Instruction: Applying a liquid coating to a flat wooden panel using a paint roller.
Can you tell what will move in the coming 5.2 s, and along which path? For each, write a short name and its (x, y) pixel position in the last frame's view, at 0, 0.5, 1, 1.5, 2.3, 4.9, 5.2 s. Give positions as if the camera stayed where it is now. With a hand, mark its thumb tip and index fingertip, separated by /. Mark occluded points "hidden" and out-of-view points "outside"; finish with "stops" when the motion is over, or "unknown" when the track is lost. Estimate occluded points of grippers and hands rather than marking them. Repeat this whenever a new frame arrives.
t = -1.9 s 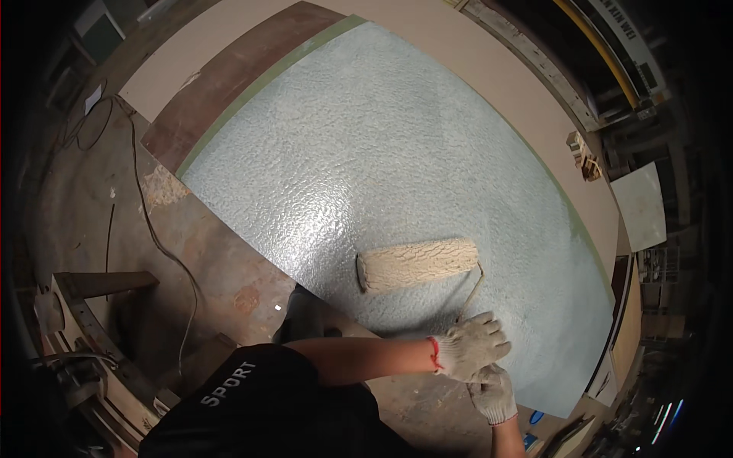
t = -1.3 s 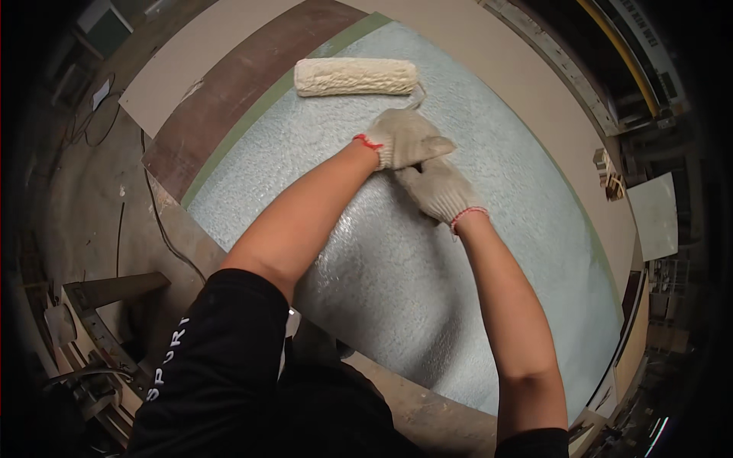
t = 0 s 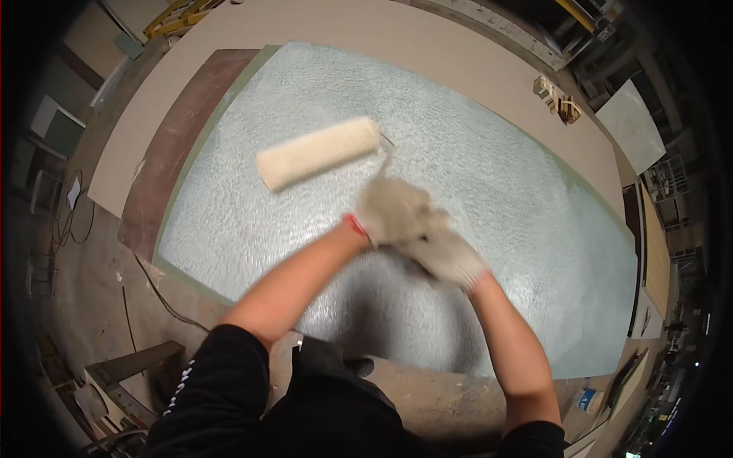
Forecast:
cream paint roller with black handle: (320, 152) (421, 279) (411, 92) (463, 341) (580, 248) (605, 333) (643, 312)
left hand: (441, 219)/(410, 218) (493, 388)/(472, 370) (486, 159)/(465, 159) (505, 416)/(494, 404) (587, 315)/(577, 305) (602, 374)/(602, 366) (565, 396)/(558, 392)
right hand: (399, 245)/(410, 252) (453, 392)/(457, 396) (449, 174)/(452, 182) (479, 425)/(479, 429) (571, 312)/(568, 315) (601, 368)/(595, 365) (624, 367)/(626, 339)

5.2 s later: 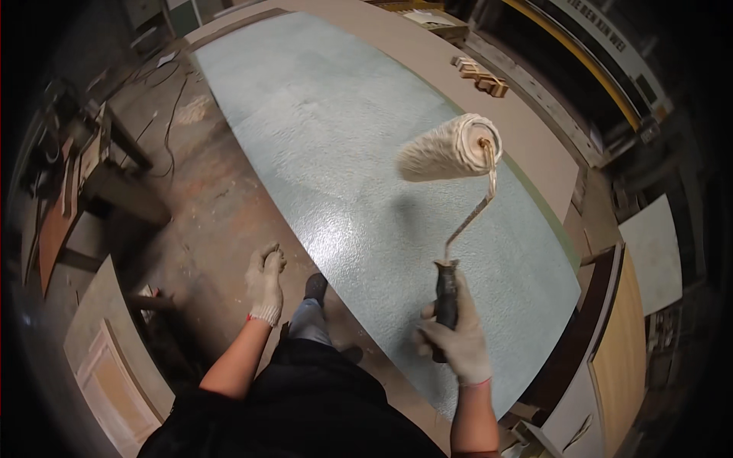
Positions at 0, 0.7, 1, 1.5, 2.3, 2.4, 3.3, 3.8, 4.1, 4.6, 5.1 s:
cream paint roller with black handle: (447, 150) (300, 123) (255, 75) (368, 199) (232, 74) (233, 79) (260, 114) (256, 110) (379, 251) (402, 228) (359, 51)
left hand: (274, 254)/(275, 244) (246, 298)/(251, 302) (228, 291)/(233, 295) (239, 315)/(243, 320) (197, 290)/(202, 296) (198, 290)/(202, 296) (205, 300)/(209, 306) (196, 280)/(199, 286) (215, 291)/(217, 296) (238, 236)/(243, 245) (240, 198)/(253, 198)
right hand: (426, 330)/(451, 269) (345, 187)/(334, 154) (286, 111)/(280, 96) (422, 289)/(407, 247) (252, 109)/(252, 93) (258, 120)/(256, 101) (295, 170)/(286, 139) (292, 172)/(284, 147) (410, 368)/(415, 327) (381, 322)/(402, 300) (377, 83)/(384, 77)

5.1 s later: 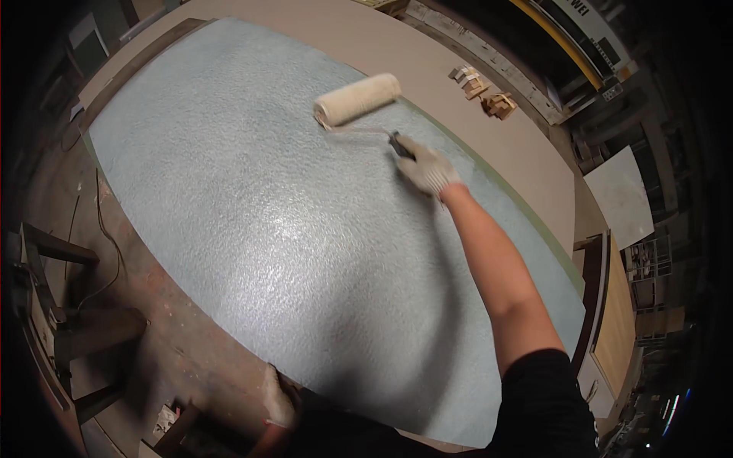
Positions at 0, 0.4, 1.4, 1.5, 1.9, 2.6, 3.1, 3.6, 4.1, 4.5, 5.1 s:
cream paint roller with black handle: (357, 100) (393, 110) (405, 110) (377, 89) (446, 144) (479, 179) (370, 89) (517, 339) (505, 248) (457, 146) (554, 294)
left hand: (270, 378)/(283, 369) (265, 357)/(271, 345) (257, 365)/(266, 352) (260, 368)/(268, 352) (260, 353)/(266, 335) (258, 361)/(269, 341) (263, 366)/(267, 349) (249, 339)/(255, 318) (252, 353)/(260, 333) (252, 356)/(259, 336) (275, 396)/(290, 397)
right hand: (402, 164)/(402, 143) (449, 167)/(443, 147) (462, 162)/(450, 140) (430, 138)/(419, 117) (499, 203)/(489, 179) (530, 244)/(525, 218) (427, 148)/(410, 122) (523, 411)/(532, 387) (528, 325)/(530, 295) (510, 214)/(496, 184) (576, 346)/(577, 325)

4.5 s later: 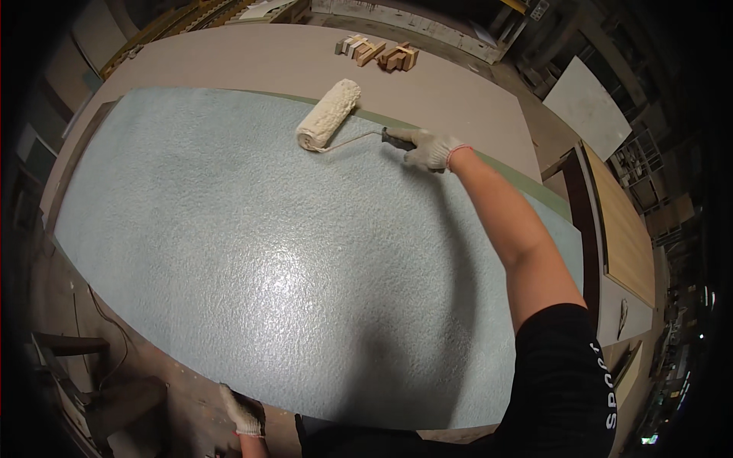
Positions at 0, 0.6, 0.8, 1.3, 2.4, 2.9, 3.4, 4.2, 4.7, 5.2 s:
cream paint roller with black handle: (329, 114) (526, 226) (493, 202) (258, 116) (311, 125) (153, 95) (284, 125) (138, 111) (166, 144) (343, 240)
left hand: (220, 384)/(228, 364) (266, 417)/(283, 415) (285, 446)/(299, 446) (257, 438)/(272, 439) (226, 433)/(241, 437) (165, 400)/(177, 401) (166, 394)/(177, 396) (166, 407)/(179, 409) (161, 385)/(173, 387) (182, 395)/(193, 400)
right hand: (418, 158)/(393, 134) (576, 275)/(568, 251) (561, 249)/(549, 223) (342, 128)/(320, 111) (393, 164)/(377, 139) (194, 104)/(190, 91) (353, 178)/(344, 144) (173, 122)/(171, 107) (214, 192)/(210, 162) (437, 309)/(405, 277)

